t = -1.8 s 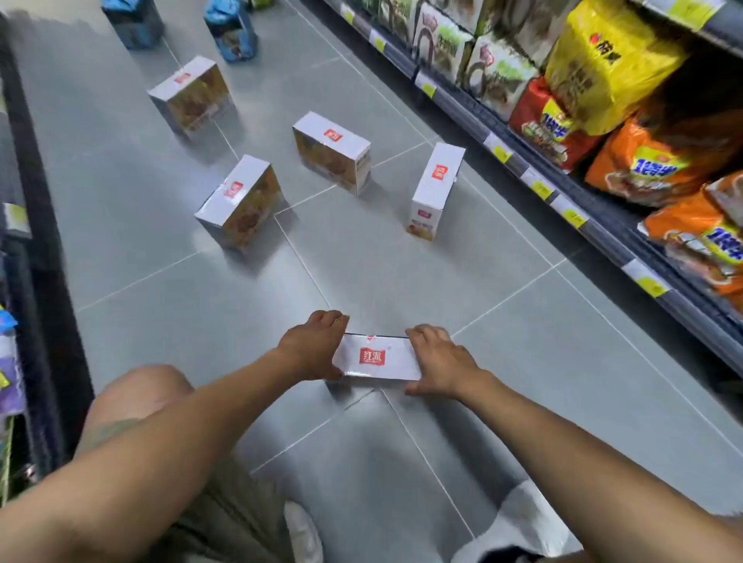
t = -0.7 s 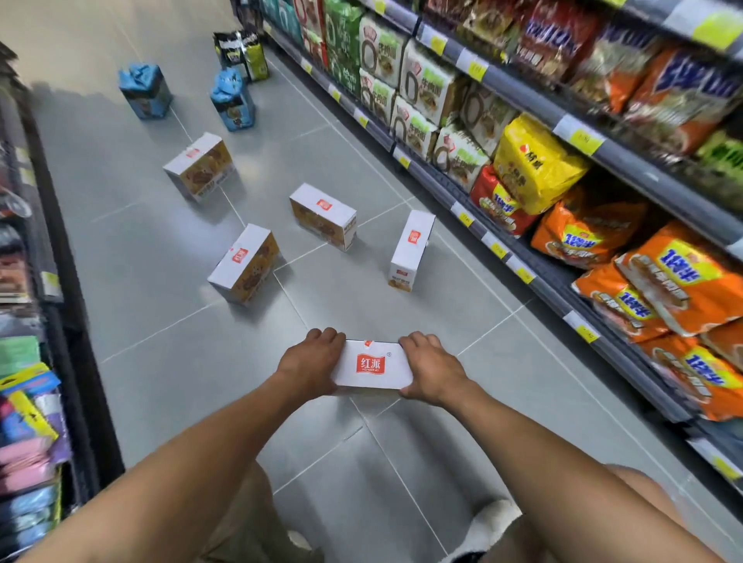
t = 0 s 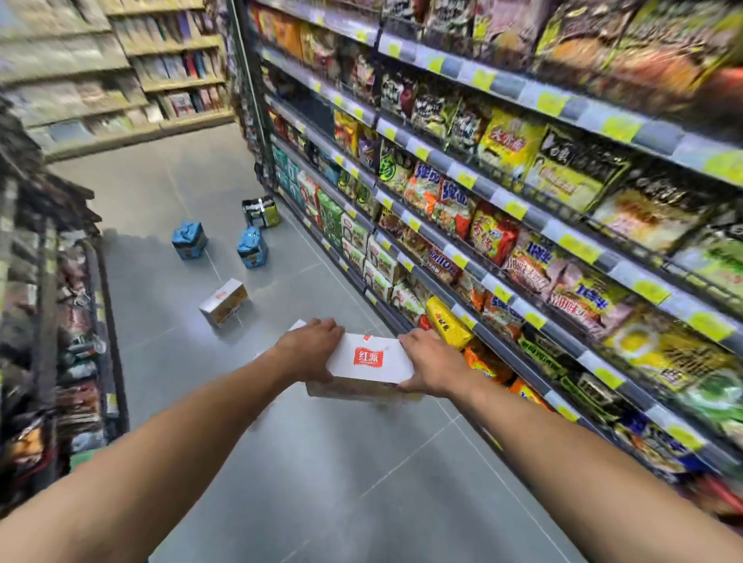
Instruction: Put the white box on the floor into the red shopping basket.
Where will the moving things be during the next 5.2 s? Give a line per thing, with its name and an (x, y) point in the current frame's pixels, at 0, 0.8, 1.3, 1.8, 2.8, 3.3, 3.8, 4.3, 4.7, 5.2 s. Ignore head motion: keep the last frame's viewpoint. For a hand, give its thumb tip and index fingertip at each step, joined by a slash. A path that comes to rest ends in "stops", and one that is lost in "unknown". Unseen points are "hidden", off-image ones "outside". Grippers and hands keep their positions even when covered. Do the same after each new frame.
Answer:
white snack box with red logo: (368, 366) (587, 430) outside hidden hidden outside outside outside outside outside
left hand: (335, 373)/(343, 325) (536, 415)/(573, 379) outside outside unknown
right hand: (394, 385)/(400, 344) (602, 478)/(648, 448) outside unknown

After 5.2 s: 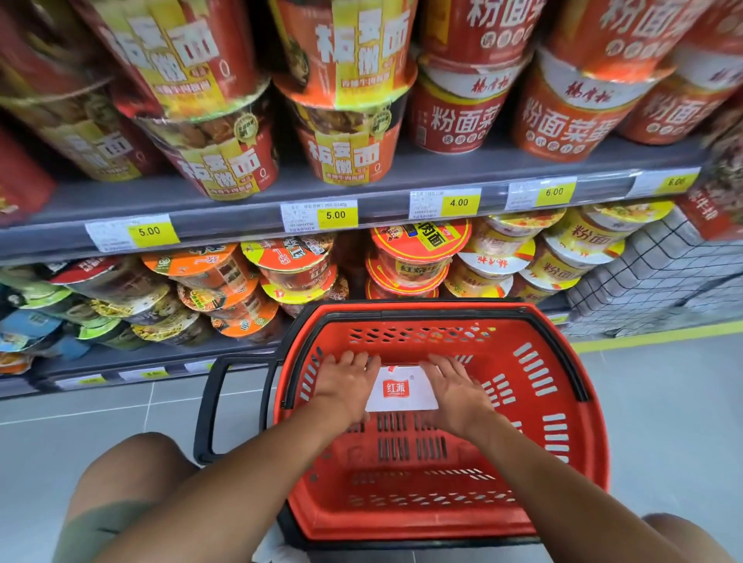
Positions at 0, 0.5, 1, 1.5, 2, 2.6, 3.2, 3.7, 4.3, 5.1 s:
left hand: (366, 413)/(372, 348) (369, 368)/(384, 252) unknown
right hand: (420, 414)/(423, 357) (484, 366)/(494, 249) unknown

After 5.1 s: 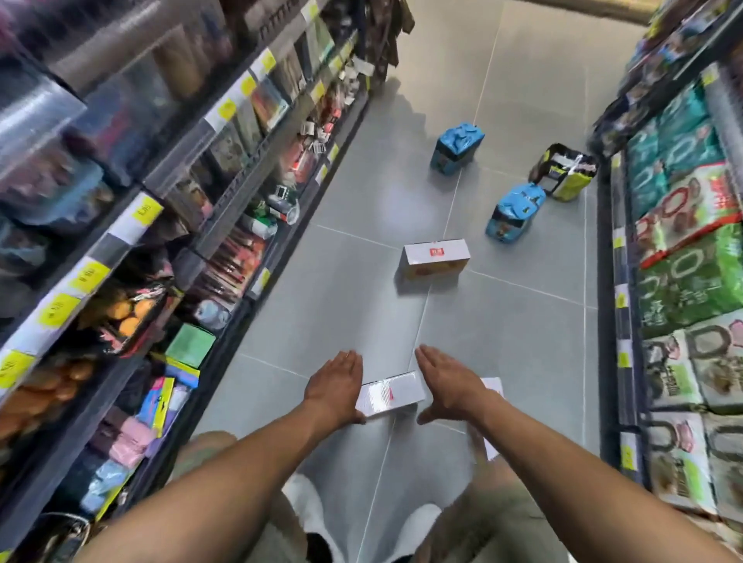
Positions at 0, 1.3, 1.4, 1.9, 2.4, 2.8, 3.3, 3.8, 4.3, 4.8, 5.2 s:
white snack box with red logo: (389, 396) (386, 374) (391, 361) (538, 274) outside outside hidden hidden hidden hidden hidden
left hand: (370, 412)/(358, 346) (365, 388)/(362, 352) (366, 372)/(364, 336) (518, 275)/(509, 221) outside outside unknown
right hand: (412, 413)/(419, 344) (414, 386)/(410, 354) (421, 374)/(418, 338) (582, 306)/(577, 239) outside outside unknown

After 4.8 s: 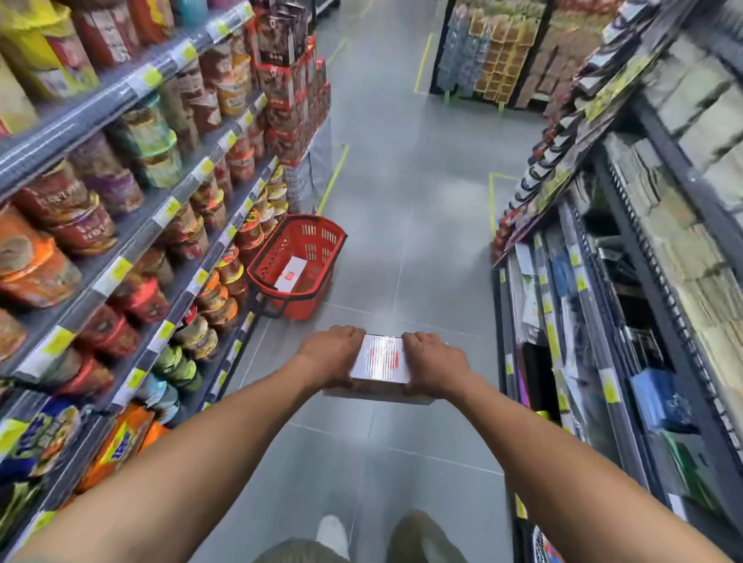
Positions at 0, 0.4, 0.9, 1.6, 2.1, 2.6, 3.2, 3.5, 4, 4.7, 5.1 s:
white snack box with red logo: (380, 367) (387, 295) (367, 214) (308, 191) (307, 238) (307, 277) (306, 285) (306, 285) (306, 285) (306, 285) hidden
left hand: (354, 378)/(358, 337) (367, 297)/(370, 269) (356, 221)/(346, 198) (307, 196)/(282, 183) (307, 246)/(286, 236) (307, 287)/(291, 279) (295, 260)/(271, 249) (282, 209)/(252, 196) (267, 163)/(226, 151) (271, 263)/(225, 290) (332, 388)/(307, 455)
right hand: (399, 383)/(405, 339) (401, 303)/(408, 273) (384, 213)/(377, 193) (320, 183)/(300, 168) (318, 229)/(297, 222) (315, 269)/(299, 265) (304, 241)/(288, 236) (292, 192)/(273, 184) (271, 152)/(250, 141) (269, 237)/(226, 244) (300, 354)/(249, 379)

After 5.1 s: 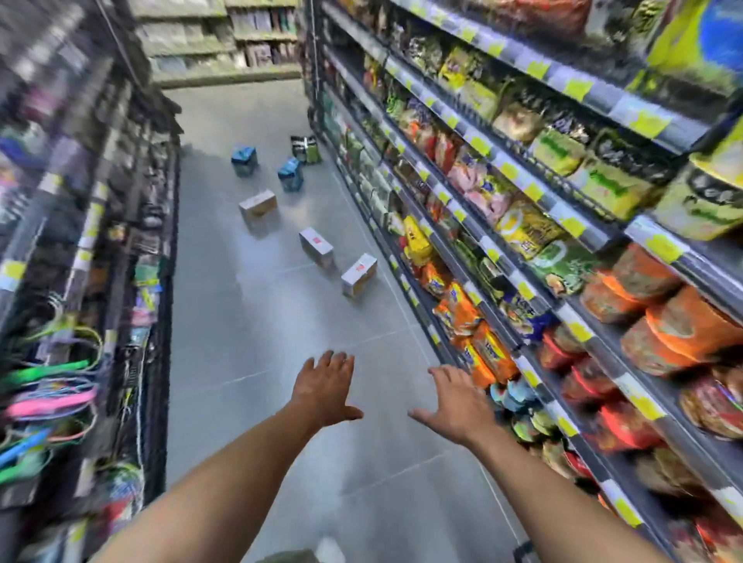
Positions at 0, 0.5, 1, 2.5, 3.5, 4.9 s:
white snack box with red logo: (359, 275) (359, 275) (359, 275) (358, 266) (350, 294) (354, 200)
left hand: (364, 409)/(349, 349) (330, 333)/(313, 288) (340, 246)/(325, 217) (345, 277)/(350, 271) (340, 294)/(350, 276) (344, 195)/(343, 179)
right hand: (408, 409)/(429, 368) (368, 317)/(383, 287) (370, 237)/(378, 216) (368, 262)/(369, 259) (349, 289)/(360, 280) (360, 195)/(362, 182)

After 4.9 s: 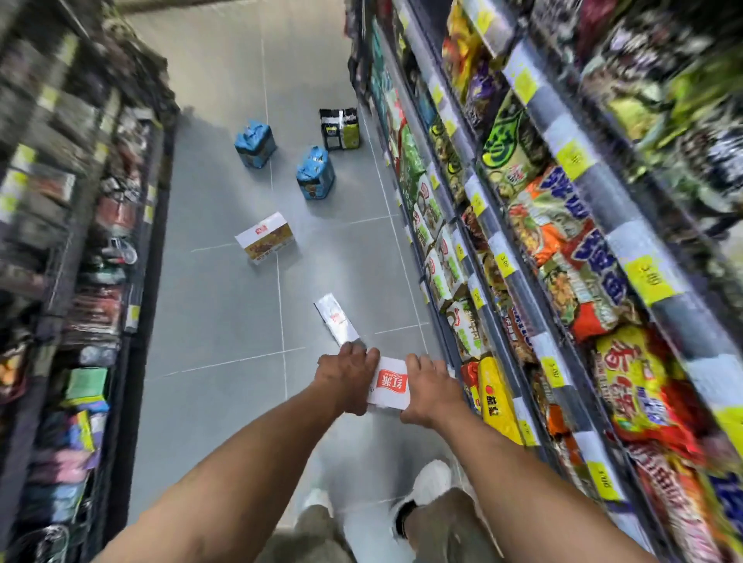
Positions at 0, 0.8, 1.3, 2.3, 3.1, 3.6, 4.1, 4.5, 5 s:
white snack box with red logo: (390, 383) (458, 392) outside hidden hidden hidden hidden hidden outside
left hand: (367, 405)/(371, 346) (437, 417)/(470, 336) outside unknown
right hand: (402, 414)/(411, 360) (435, 419)/(504, 383) outside unknown

